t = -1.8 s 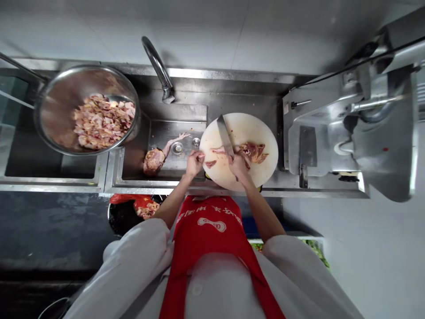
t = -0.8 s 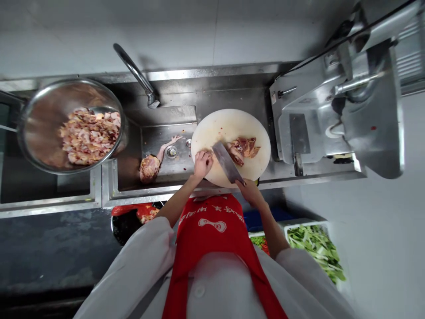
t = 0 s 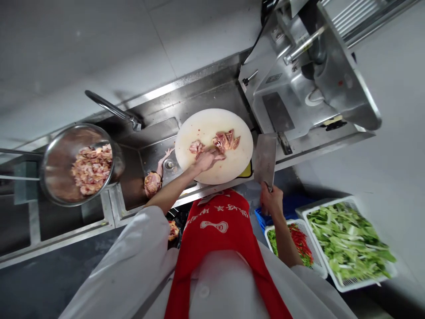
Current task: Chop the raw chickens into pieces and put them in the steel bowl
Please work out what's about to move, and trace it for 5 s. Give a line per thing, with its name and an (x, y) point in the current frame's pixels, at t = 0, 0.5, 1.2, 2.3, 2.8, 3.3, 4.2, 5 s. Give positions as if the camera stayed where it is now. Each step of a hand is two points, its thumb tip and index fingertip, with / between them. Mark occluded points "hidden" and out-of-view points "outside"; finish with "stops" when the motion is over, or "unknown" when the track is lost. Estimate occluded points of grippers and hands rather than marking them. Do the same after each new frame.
steel cleaver: (266, 161) (196, 169) (224, 152) (220, 155) (199, 160) (198, 157) (196, 150) (204, 152)
meaty raw chicken chunk: (216, 154) (170, 147) (200, 170) (205, 166) (201, 170) stops
left hand: (220, 158)/(220, 156) (171, 148)/(170, 147) (204, 182)/(206, 177) (200, 171)/(207, 167) (179, 186)/(180, 182) (167, 209)/(168, 208) (188, 178)/(190, 179) (194, 174)/(195, 172)
right hand: (261, 183)/(262, 193) (213, 180)/(215, 184) (237, 176)/(240, 177) (231, 172)/(232, 174) (212, 179)/(214, 179) unknown

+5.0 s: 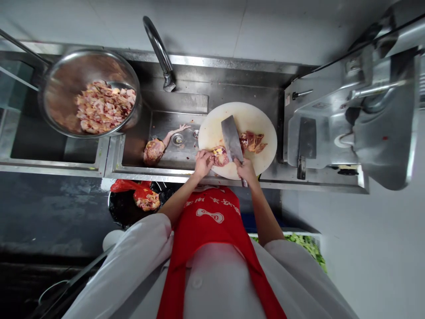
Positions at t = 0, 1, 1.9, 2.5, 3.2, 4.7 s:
steel cleaver: (232, 141) (244, 129) (218, 138) (229, 141) (224, 136) (213, 134)
meaty raw chicken chunk: (220, 156) (213, 153) (205, 156) (198, 155) (210, 150) (207, 151)
left hand: (213, 158)/(213, 156) (198, 162)/(200, 158) (197, 164)/(197, 159) (202, 159)/(202, 153) (210, 152)/(208, 152) (212, 154)/(214, 153)
right hand: (235, 158)/(235, 163) (245, 150)/(246, 152) (227, 152)/(228, 152) (234, 156)/(236, 152) (228, 148)/(229, 149) (216, 155)/(215, 157)

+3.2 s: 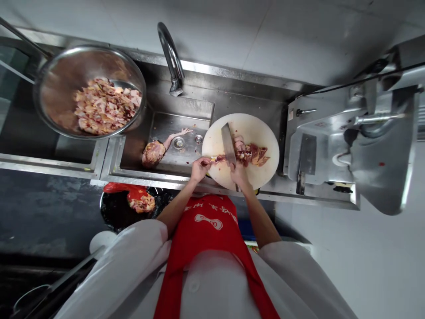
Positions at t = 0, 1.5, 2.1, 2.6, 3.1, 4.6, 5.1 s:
steel cleaver: (229, 146) (217, 143) (231, 122) (222, 128) (226, 129) (243, 157) (245, 160)
left hand: (213, 161)/(210, 161) (215, 163)/(217, 162) (206, 163)/(207, 164) (196, 165)/(197, 164) (221, 169)/(223, 166) unknown
right hand: (233, 160)/(232, 160) (219, 165)/(218, 165) (228, 155)/(228, 153) (220, 164)/(220, 163) (230, 153)/(228, 156) (245, 176)/(242, 178) (247, 179)/(245, 182)

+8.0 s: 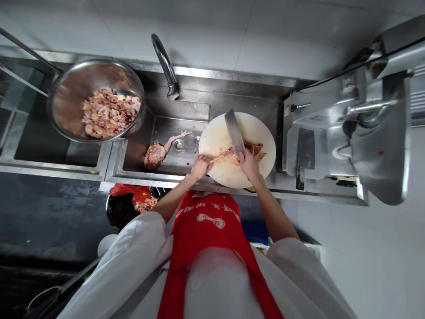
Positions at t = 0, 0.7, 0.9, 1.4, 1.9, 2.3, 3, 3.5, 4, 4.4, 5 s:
steel cleaver: (235, 134) (229, 124) (216, 150) (230, 151) (218, 144) (240, 148) (271, 177) (237, 153) (219, 140) (224, 144) (218, 144)
raw chicken wing piece: (219, 157) (215, 158) (208, 163) (207, 162) (219, 162) (217, 158) hidden hidden hidden hidden hidden
dark red raw chicken chunk: hidden hidden hidden hidden hidden hidden (252, 129) (222, 154) (220, 153) (217, 154) (217, 155)
left hand: (213, 163)/(213, 164) (203, 166)/(202, 165) (203, 166)/(201, 166) (209, 162)/(208, 166) (193, 160)/(194, 161) (220, 160)/(221, 159) (257, 133)/(249, 134) (219, 161)/(223, 158) (189, 168)/(192, 164) (220, 158)/(221, 157) (207, 157)/(212, 154)
right hand: (241, 153)/(241, 153) (230, 159)/(232, 157) (226, 166)/(226, 166) (234, 169)/(236, 170) (227, 161)/(227, 162) (244, 166)/(243, 166) (266, 201)/(262, 200) (240, 173)/(239, 173) (228, 157)/(230, 154) (230, 159)/(229, 161) (223, 160)/(224, 158)

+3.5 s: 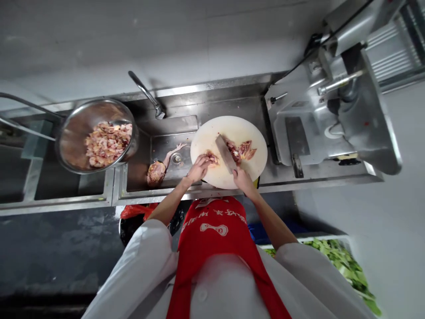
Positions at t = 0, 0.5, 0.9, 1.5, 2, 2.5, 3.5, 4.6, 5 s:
steel cleaver: (226, 154) (205, 145) (213, 149) (206, 150) (215, 160) (218, 141) (217, 151) (210, 159) (205, 160)
dark red raw chicken chunk: (210, 159) (208, 157) (207, 160) (207, 160) (210, 166) (211, 166) (209, 172) (192, 186) (189, 184)
left hand: (209, 165)/(212, 162) (182, 178)/(185, 174) (212, 163)/(212, 161) (198, 164)/(202, 160) (208, 173)/(212, 171) (197, 167)/(200, 166) (207, 178)/(207, 174) (193, 189)/(191, 185) (191, 185)/(189, 182)
right hand: (232, 172)/(233, 173) (216, 160)/(218, 157) (221, 162)/(222, 164) (213, 164)/(215, 161) (223, 177)/(225, 175) (225, 162)/(229, 158) (223, 173)/(227, 169) (219, 175)/(221, 173) (213, 177)/(216, 173)

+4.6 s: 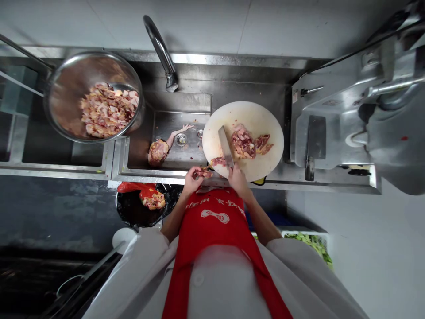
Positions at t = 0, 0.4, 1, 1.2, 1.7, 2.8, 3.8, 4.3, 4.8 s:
steel cleaver: (226, 148) (219, 148) (244, 145) (239, 125) (244, 141) (230, 152) (253, 132) (316, 196) (229, 167)
dark red raw chicken chunk: (203, 174) (200, 171) (221, 152) (211, 156) (213, 151) (220, 156) (224, 157) hidden hidden
raw chicken piece with yellow skin: (264, 144) (264, 144) (264, 144) (264, 144) (264, 144) (264, 144) (264, 144) (256, 128) (244, 105)
left hand: (202, 177)/(201, 172) (202, 172)/(199, 168) (223, 156)/(222, 153) (213, 158)/(212, 149) (217, 155)/(218, 152) (224, 158)/(226, 156) (230, 162)/(231, 163) unknown
right hand: (233, 167)/(234, 164) (225, 167)/(227, 163) (250, 163)/(253, 158) (241, 155)/(243, 152) (246, 160)/(250, 156) (234, 168)/(236, 167) (253, 156)/(256, 152) (299, 214)/(294, 212) (241, 185)/(240, 183)

